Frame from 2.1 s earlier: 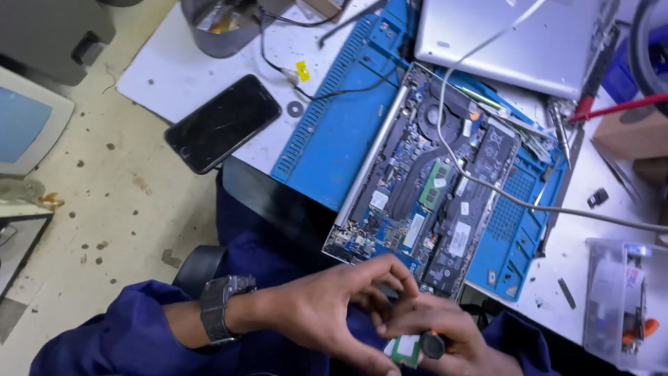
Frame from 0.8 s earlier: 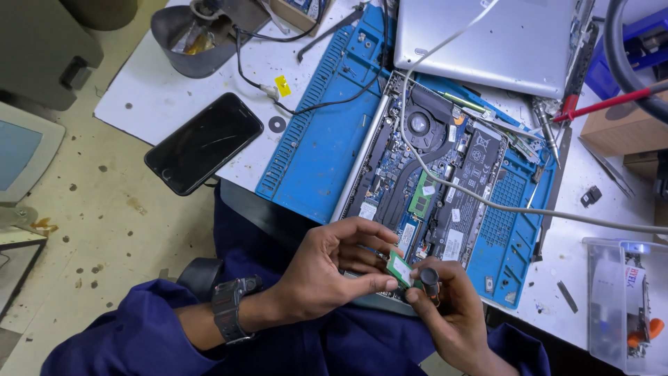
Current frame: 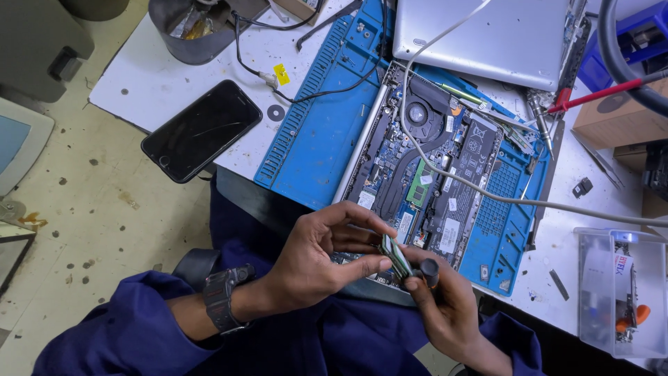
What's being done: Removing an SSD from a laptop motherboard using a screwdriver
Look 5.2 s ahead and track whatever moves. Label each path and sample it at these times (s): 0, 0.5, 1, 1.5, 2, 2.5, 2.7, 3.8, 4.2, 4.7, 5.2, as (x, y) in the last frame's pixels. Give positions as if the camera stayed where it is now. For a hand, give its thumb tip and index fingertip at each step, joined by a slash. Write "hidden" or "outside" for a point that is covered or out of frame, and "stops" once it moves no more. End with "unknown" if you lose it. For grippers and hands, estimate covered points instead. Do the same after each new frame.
orange and black screwdriver: (429, 273) (429, 277) (422, 271) (431, 250) (427, 250) (436, 313) (418, 358) (507, 209) (504, 192) (477, 230) (426, 310)
green M.2 SSD with white sticker: hidden hidden hidden (400, 252) (400, 251) (407, 312) (410, 336) hidden hidden hidden hidden
green M.2 SSD with long label: (396, 256) (399, 258) (401, 258) (402, 255) (406, 254) (418, 320) (405, 326) hidden hidden hidden hidden
left hand: (391, 264)/(387, 232) (393, 260)/(388, 234) (396, 258)/(384, 232) (394, 256)/(386, 232) (393, 257)/(384, 230) (397, 310)/(403, 271) (412, 337)/(413, 321) unknown
right hand: (412, 282)/(406, 251) (413, 284)/(407, 262) (403, 282)/(403, 258) (419, 268)/(407, 251) (409, 271)/(402, 254) (417, 325)/(417, 318) (398, 358)/(406, 344) (503, 222)/(501, 202) (502, 205)/(504, 182) (472, 238)/(470, 224) (422, 291)/(407, 296)

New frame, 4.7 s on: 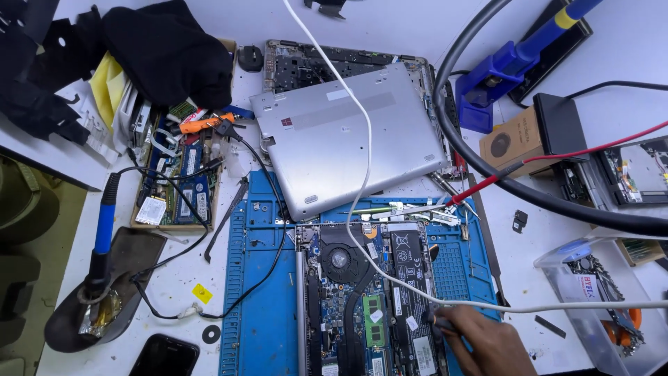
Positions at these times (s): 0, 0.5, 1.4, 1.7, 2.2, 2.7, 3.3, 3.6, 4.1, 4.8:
orange and black screwdriver: (443, 322) outside outside outside outside outside outside outside outside outside
green M.2 SSD with long label: hidden hidden outside outside (478, 336) (466, 322) (345, 303) (283, 271) (184, 220) (184, 220)
right hand: (442, 334)/(434, 318) outside outside outside outside outside outside outside outside outside

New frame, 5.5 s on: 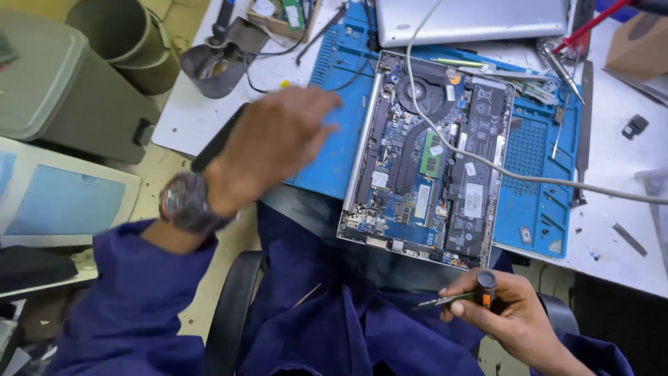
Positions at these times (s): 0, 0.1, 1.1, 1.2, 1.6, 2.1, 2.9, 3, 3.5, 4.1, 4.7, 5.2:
orange and black screwdriver: (485, 292) (482, 293) (475, 287) (475, 287) (472, 288) (468, 292) (472, 295) (471, 294) (471, 295) (470, 295) (472, 295) (478, 290)
green M.2 SSD with long label: (293, 13) (293, 13) hidden hidden hidden (314, 49) (333, 64) (334, 66) (339, 75) (353, 69) (285, 27) hidden
left hand: (338, 133)/(338, 110) (305, 69)/(301, 53) (280, 26)/(292, 23) (278, 25)/(288, 25) (287, 16)/(286, 23) (326, 59)/(324, 41) (346, 77)/(347, 45) (346, 80)/(349, 49) (352, 93)/(356, 66) (346, 75)/(366, 66) (281, 25)/(285, 37) (267, 61)/(267, 56)

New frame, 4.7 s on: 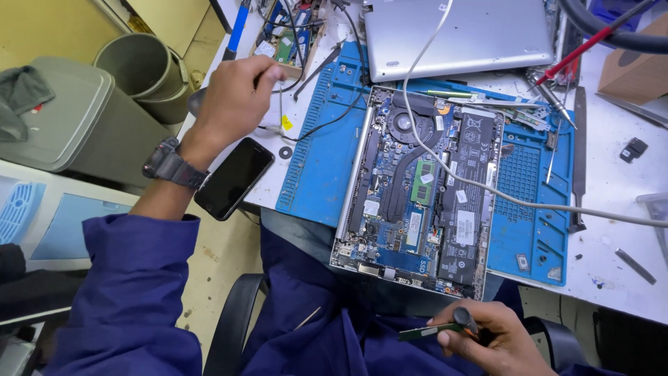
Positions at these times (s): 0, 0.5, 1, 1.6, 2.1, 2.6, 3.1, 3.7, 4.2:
orange and black screwdriver: (468, 324) (474, 319) (485, 311) (468, 313) (458, 350) outside (444, 367) (521, 360) (524, 355)
green M.2 SSD with white sticker: (429, 331) (434, 323) (444, 313) (430, 306) (415, 334) (389, 318) (395, 295) (416, 264) (415, 253)
left hand: (277, 68)/(282, 78) (269, 97)/(268, 93) (290, 69)/(272, 75) (404, 296)/(416, 285) (410, 344)/(411, 318) (407, 347)/(406, 317) (399, 313)/(411, 293) (408, 265)/(421, 258) (395, 254)/(415, 242)
right hand: (438, 329)/(429, 329) (445, 325)/(442, 333) (453, 318)/(448, 317) (437, 321)/(440, 301) (413, 344)/(421, 321) (407, 351)/(406, 330) (434, 338)/(424, 323) (497, 309)/(490, 305) (503, 303)/(494, 301)

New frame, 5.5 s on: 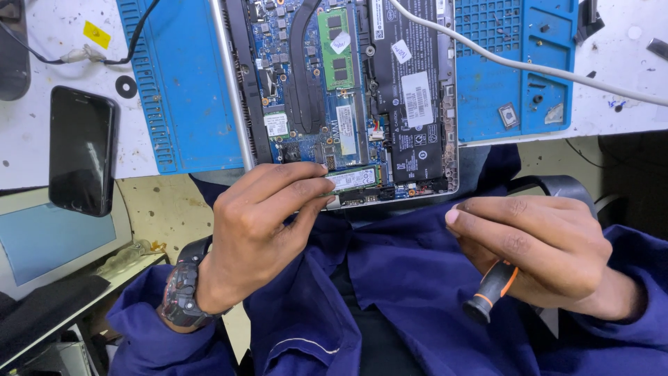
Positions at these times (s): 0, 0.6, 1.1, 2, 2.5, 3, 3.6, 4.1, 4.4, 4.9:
orange and black screwdriver: (496, 284) (494, 282) (493, 282) (482, 271) (501, 190) (494, 190) (503, 195) (521, 191) (517, 198) (546, 122)
green M.2 SSD with white sticker: (344, 180) (347, 181) (346, 182) (345, 181) (348, 183) (353, 176) (347, 176) (333, 173) (329, 171) (319, 177)
open laptop with exposed motherboard: (335, 71) (335, 71) (335, 71) (335, 71) (335, 71) (341, 70) (340, 66) (328, 58) stops
left hand: (334, 191)/(328, 188) (335, 194)/(329, 190) (333, 196)/(329, 189) (326, 194)/(329, 189) (311, 202)/(330, 190) (324, 188)/(330, 184) (319, 194)/(320, 184) (303, 186)/(313, 174) (311, 184)/(303, 188) (297, 209)/(311, 194)
right hand: (463, 218)/(452, 219) (463, 219)/(452, 219) (461, 222)/(450, 218) (451, 219)/(444, 213) (485, 172)/(478, 107) (460, 174)/(463, 103) (465, 182)/(466, 108) (479, 172)/(482, 107) (472, 178)/(472, 133) (515, 132)/(522, 104)

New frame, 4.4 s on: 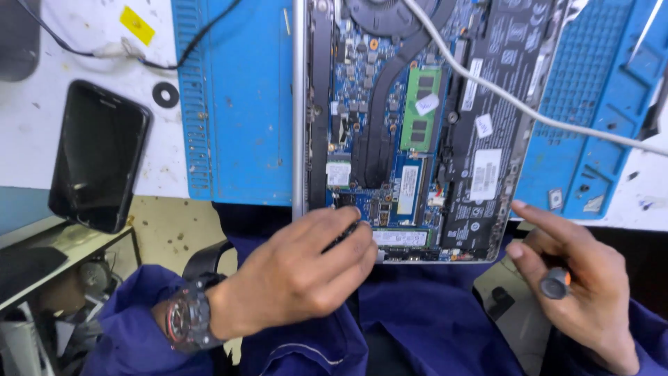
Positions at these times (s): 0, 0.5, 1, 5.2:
orange and black screwdriver: (557, 282) (608, 224) outside outside
left hand: (374, 249)/(363, 249) (363, 280)/(368, 255) (383, 279)/(382, 258) unknown
right hand: (513, 248)/(520, 205) (574, 224)/(583, 197) outside outside

